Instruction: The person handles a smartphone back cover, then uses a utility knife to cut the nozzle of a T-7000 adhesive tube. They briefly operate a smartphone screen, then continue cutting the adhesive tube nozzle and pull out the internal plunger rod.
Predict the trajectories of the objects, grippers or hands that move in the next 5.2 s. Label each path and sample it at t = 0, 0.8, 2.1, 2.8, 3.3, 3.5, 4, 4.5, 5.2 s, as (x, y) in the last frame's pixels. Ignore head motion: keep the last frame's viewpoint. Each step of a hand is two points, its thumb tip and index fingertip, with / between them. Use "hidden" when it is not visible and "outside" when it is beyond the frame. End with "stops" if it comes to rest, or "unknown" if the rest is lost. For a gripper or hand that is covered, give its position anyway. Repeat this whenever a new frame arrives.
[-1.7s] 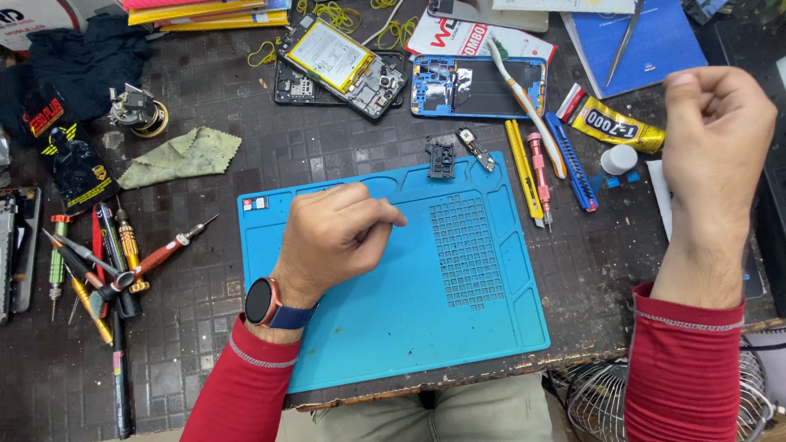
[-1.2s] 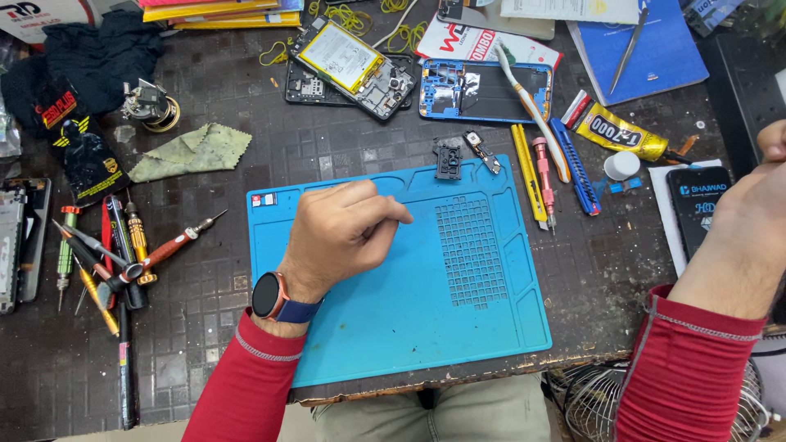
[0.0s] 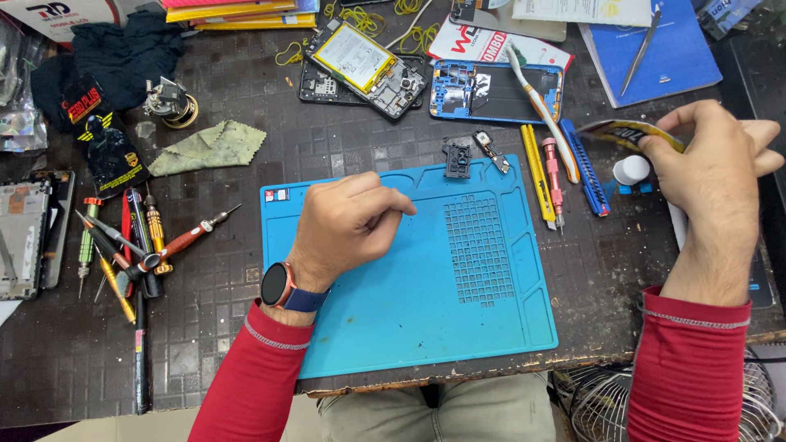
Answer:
blue utility knife: (585, 168) (585, 168) (581, 167) (433, 291) (416, 312) (414, 313) (413, 298) (403, 314) (407, 272)
yellow T-7000 adhesive tube: (631, 133) (461, 267) (450, 275) (436, 270) (438, 268) (438, 268) (442, 268) (439, 270) (434, 262)
left hand: (392, 202)/(406, 210) (444, 279)/(424, 245) (416, 357)/(417, 325) (445, 390)/(422, 325) (449, 387)/(425, 326) (449, 389)/(423, 328) (450, 388)/(422, 330) (445, 390)/(425, 332) (433, 394)/(422, 328)
right hand: (642, 146)/(665, 138) (470, 258)/(470, 243) (586, 183)/(599, 168) (451, 307)/(439, 282) (435, 321)/(430, 307) (433, 326)/(429, 310) (432, 315)/(426, 295) (424, 322)/(419, 310) (428, 284)/(420, 273)

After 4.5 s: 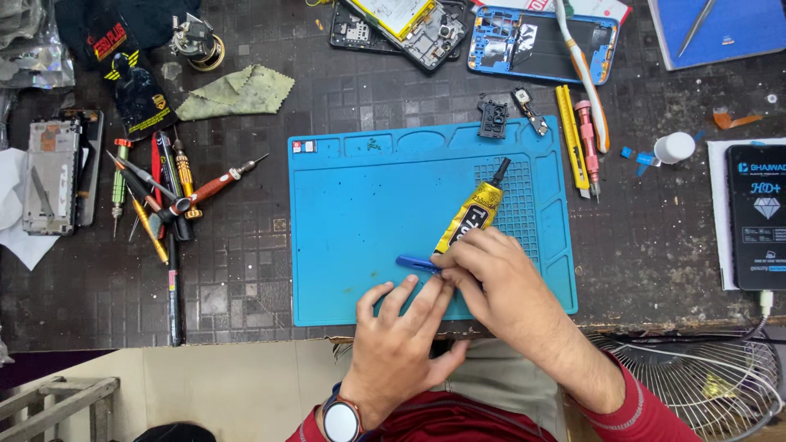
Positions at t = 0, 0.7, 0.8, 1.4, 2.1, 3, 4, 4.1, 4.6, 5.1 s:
blue utility knife: (427, 265) (435, 224) (435, 224) (446, 241) (460, 241) (451, 244) (439, 250) (437, 249) (438, 226) (445, 229)
left hand: (463, 339)/(448, 283) (450, 342)/(445, 279) (451, 342)/(445, 280) (442, 304)/(451, 267) (435, 318)/(446, 270) (440, 324)/(453, 271) (444, 329)/(453, 273) stops
right hand: (448, 273)/(443, 262) (454, 237)/(446, 226) (457, 240)/(447, 223) (466, 267)/(456, 245) (482, 251)/(472, 237) (469, 262)/(465, 244) (457, 270)/(451, 253) (455, 267)/(451, 249) (449, 240)/(453, 239) (462, 245)/(460, 230)

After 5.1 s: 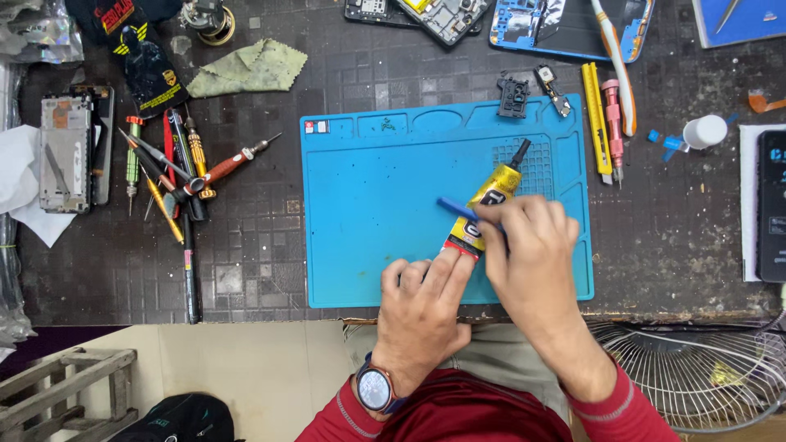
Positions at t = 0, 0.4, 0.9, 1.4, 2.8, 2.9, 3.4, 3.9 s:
blue utility knife: (468, 212) (475, 234) (482, 208) (476, 253) (470, 249) (471, 242) (479, 219) (483, 232)
left hand: (459, 314)/(468, 255) (454, 314)/(472, 251) (453, 312)/(474, 254) (458, 309)/(470, 263) (457, 306)/(471, 264) (454, 305)/(472, 264) stops
right hand: (482, 228)/(481, 213) (492, 249)/(492, 237) (499, 219)/(501, 213) (498, 262)/(488, 249) (488, 264)/(484, 252) (491, 256)/(485, 244) (495, 232)/(494, 214) (499, 247)/(492, 220)

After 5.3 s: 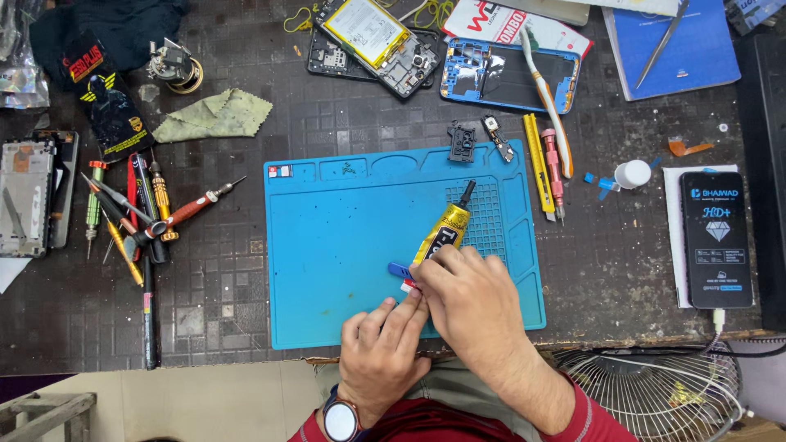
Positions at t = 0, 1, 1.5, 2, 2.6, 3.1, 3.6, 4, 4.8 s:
blue utility knife: (408, 274) (410, 242) (413, 241) (420, 251) (425, 247) (420, 252) stops
large black smartphone: hidden hidden outside outside outside outside (79, 59) outside outside
left hand: (417, 343)/(423, 301) (420, 341)/(423, 294) (440, 365)/(424, 300) outside outside outside (71, 62)/(123, 1) outside outside
right hand: (422, 285)/(417, 270) (421, 259)/(418, 241) (423, 254)/(421, 234) (425, 255)/(429, 245) (429, 248)/(433, 240) (425, 254)/(428, 248) stops

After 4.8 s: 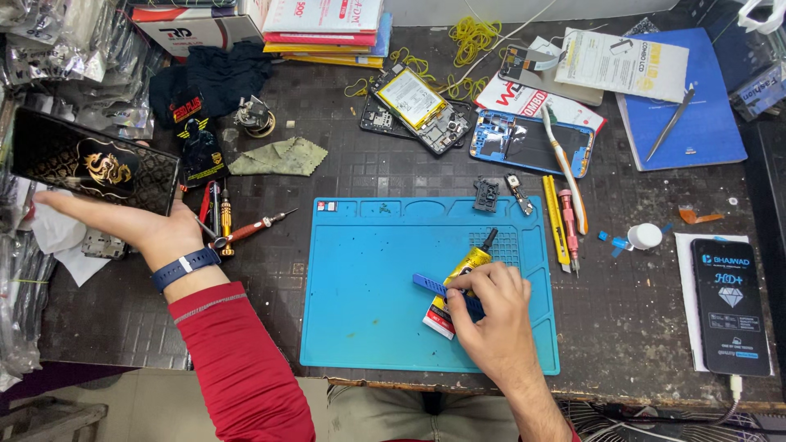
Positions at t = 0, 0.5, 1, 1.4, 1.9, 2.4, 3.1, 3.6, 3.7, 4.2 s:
large black smartphone: (97, 162) (107, 166) (109, 158) (108, 161) (116, 154) (119, 147) (115, 148) (124, 148) (121, 147) (118, 151)
left hand: (53, 200)/(73, 165) (97, 177)/(106, 148) (110, 169)/(116, 145) (105, 154)/(118, 142) (128, 154)/(125, 142) (154, 154)/(117, 132) (138, 158)/(113, 136) (141, 172)/(120, 135) (143, 175)/(113, 137) (115, 165)/(112, 135)

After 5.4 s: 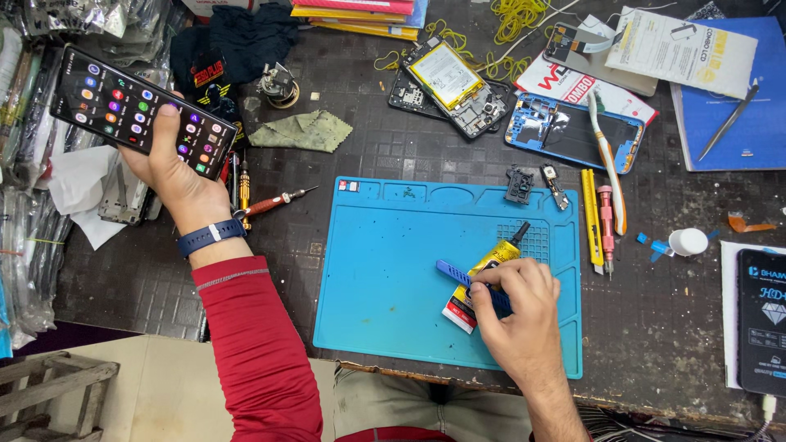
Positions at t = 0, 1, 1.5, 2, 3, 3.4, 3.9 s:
large black smartphone: (144, 114) (121, 134) stops
left hand: (170, 109)/(136, 93) (65, 160)/(85, 101) (98, 124)/(117, 104) (80, 142)/(102, 104) (87, 151)/(100, 120) (82, 151)/(95, 113) (75, 165)/(93, 117)

